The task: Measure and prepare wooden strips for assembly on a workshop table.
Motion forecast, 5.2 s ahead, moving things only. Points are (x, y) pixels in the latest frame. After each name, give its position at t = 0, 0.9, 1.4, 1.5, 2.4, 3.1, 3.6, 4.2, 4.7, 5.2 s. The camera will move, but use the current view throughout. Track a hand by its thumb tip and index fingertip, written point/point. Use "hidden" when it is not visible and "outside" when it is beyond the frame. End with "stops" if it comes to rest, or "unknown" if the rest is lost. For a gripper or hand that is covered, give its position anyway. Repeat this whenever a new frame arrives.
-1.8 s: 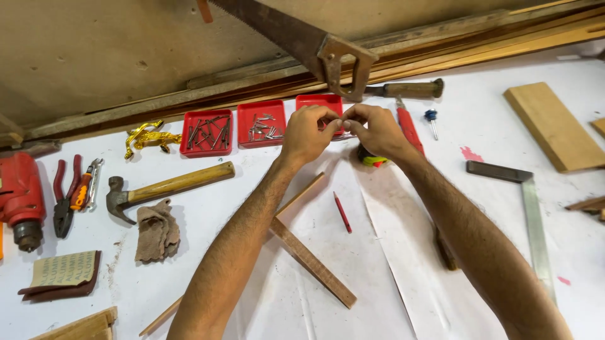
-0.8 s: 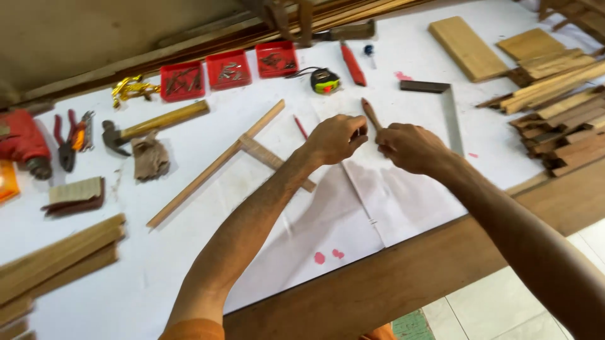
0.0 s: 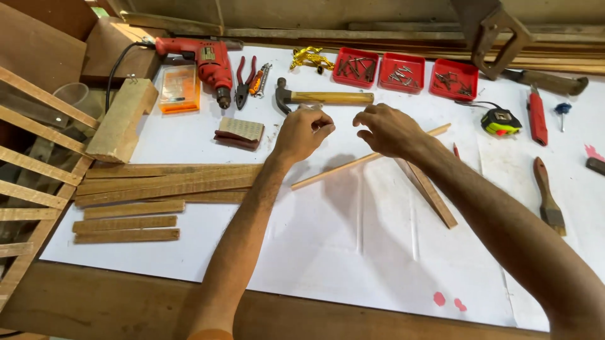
claw hammer with wooden handle: (321, 97) (318, 110) (365, 95) (392, 105) (434, 177) (427, 177) (426, 177) (429, 175) (448, 173) (465, 173)
long wooden strip: (369, 158) (369, 158) (369, 158) (369, 158) (369, 154) (369, 154) (371, 155) (374, 153) (377, 157) (402, 146)
short wooden strip: (431, 194) (431, 194) (431, 194) (431, 194) (422, 179) (416, 178) (415, 173) (419, 179) (424, 199) (424, 199)
left hand: (333, 128)/(331, 127) (288, 121)/(287, 120) (332, 116)/(332, 113) (357, 121)/(356, 117) (404, 136)/(403, 134) (398, 138)/(400, 135) (399, 140)/(401, 138) (401, 141)/(403, 138) (406, 143)/(405, 142) (427, 105)/(423, 105)
right hand: (359, 137)/(356, 129) (295, 110)/(295, 105) (343, 86)/(349, 84) (367, 88)/(370, 89) (418, 160)/(426, 154) (411, 162)/(424, 152) (413, 161)/(423, 152) (418, 153)/(427, 147) (443, 150)/(452, 141) (467, 145)/(475, 135)

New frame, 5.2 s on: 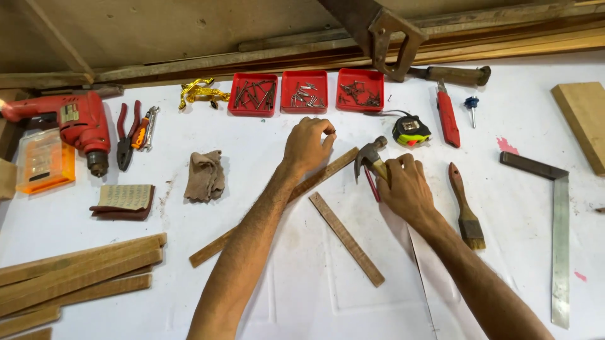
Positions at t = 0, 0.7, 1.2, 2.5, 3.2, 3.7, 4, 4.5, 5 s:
claw hammer with wooden handle: (399, 193) (395, 196) (395, 196) (395, 196) (400, 167) (390, 226) (383, 225) (373, 209) (364, 206)
long wooden strip: (282, 201) (282, 201) (282, 201) (282, 201) (301, 233) (293, 223) (285, 225) (287, 218) (290, 213)
short wooden strip: (346, 239) (346, 239) (346, 239) (346, 239) (346, 239) (364, 246) (348, 231) (342, 212) (340, 210)
small metal nail: hidden (337, 103) (338, 103) (362, 98) hidden hidden hidden hidden hidden
left hand: (335, 138)/(332, 137) (337, 106)/(335, 103) (338, 106)/(337, 104) (363, 107)/(360, 95) (322, 201)/(321, 198) (311, 207)/(311, 202) (300, 207)/(300, 203) stops
right hand: (382, 176)/(389, 162) (342, 102)/(343, 99) (344, 109)/(342, 102) (366, 99)/(364, 99) (373, 160)/(385, 166) (347, 244)/(364, 223) (340, 241)/(354, 222) (327, 214)/(342, 203) (335, 217)/(341, 200)

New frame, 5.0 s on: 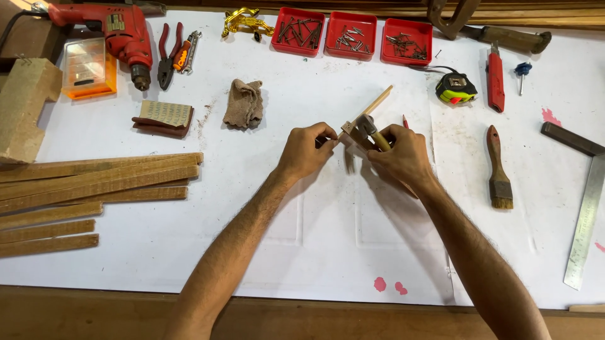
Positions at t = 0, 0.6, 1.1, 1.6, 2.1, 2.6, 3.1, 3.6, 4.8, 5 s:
claw hammer with wooden handle: (391, 158) (397, 162) (399, 163) (409, 169) (407, 170) (406, 167) (411, 175) (417, 168) (408, 176) (408, 178)
left hand: (337, 143)/(335, 140) (347, 124)/(345, 120) (350, 128)/(350, 126) (353, 132)/(352, 128) (353, 132)/(353, 128) (352, 132)/(352, 128) (349, 135)/(349, 125) (345, 142)/(346, 121) (347, 133)/(350, 126) (348, 134)/(351, 127)
right hand: (371, 157)/(378, 143) (369, 156)/(380, 145) (370, 156)/(381, 146) (384, 137)/(385, 141) (379, 139)/(383, 139) (375, 137)/(385, 145) (378, 151)/(386, 149) (384, 142)/(394, 142) (381, 148)/(390, 147) (382, 149)/(391, 146)

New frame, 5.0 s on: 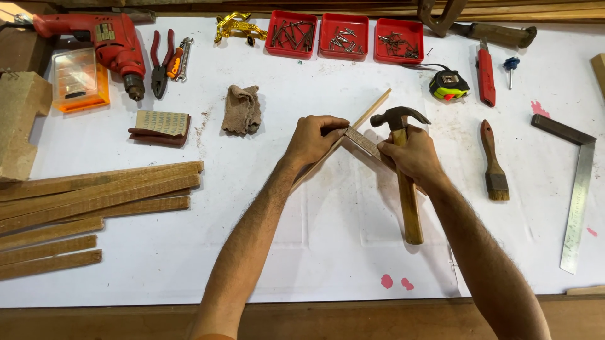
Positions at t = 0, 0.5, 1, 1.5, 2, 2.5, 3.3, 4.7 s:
claw hammer with wooden handle: (405, 174) (405, 177) (406, 178) (408, 179) (409, 177) (402, 156) (406, 152) (408, 163)
short wooden strip: (380, 157) (382, 159) (383, 161) (385, 160) (385, 162) (388, 169) (387, 166) (381, 166)
right hand: (379, 146)/(388, 144) (380, 148)/(388, 147) (382, 150)/(391, 149) (383, 150)/(391, 150) (385, 144)/(394, 151) (372, 129)/(386, 144) (373, 128)/(375, 133) (371, 136)/(375, 143)

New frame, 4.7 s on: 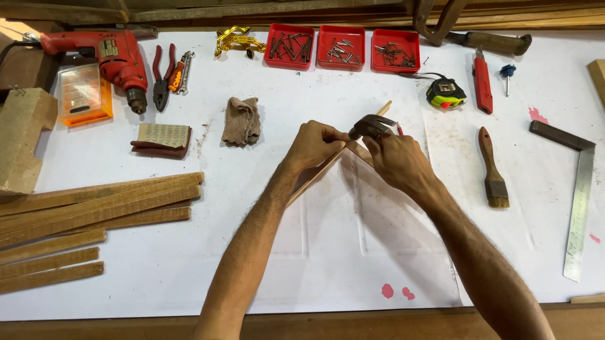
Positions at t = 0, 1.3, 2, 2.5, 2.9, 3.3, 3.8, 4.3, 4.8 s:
claw hammer with wooden handle: (405, 167) (408, 170) (412, 167) (449, 193) (453, 194) (452, 204) stops
long wooden strip: (335, 157) (332, 159) (334, 160) (305, 163) (299, 123) (304, 112) (301, 100) (302, 118) (309, 128)
short wooden strip: (380, 171) (378, 172) (384, 177) (367, 181) (324, 179) (317, 175) (302, 154) (297, 161) (316, 155)
left hand: (342, 144)/(345, 139) (343, 144)/(345, 135) (344, 145)/(347, 135) (334, 155)/(331, 144) (321, 136)/(328, 126) (328, 130)/(336, 121) (304, 160)/(300, 159) (302, 162)/(295, 159) (229, 175)/(228, 169)
right hand: (369, 142)/(373, 149) (366, 144)/(371, 149) (370, 142)/(379, 153) (411, 169)/(421, 166) (410, 175)/(424, 173) (375, 159)/(377, 149) (362, 146)/(362, 142) (359, 144)/(360, 136) (266, 178)/(262, 166)

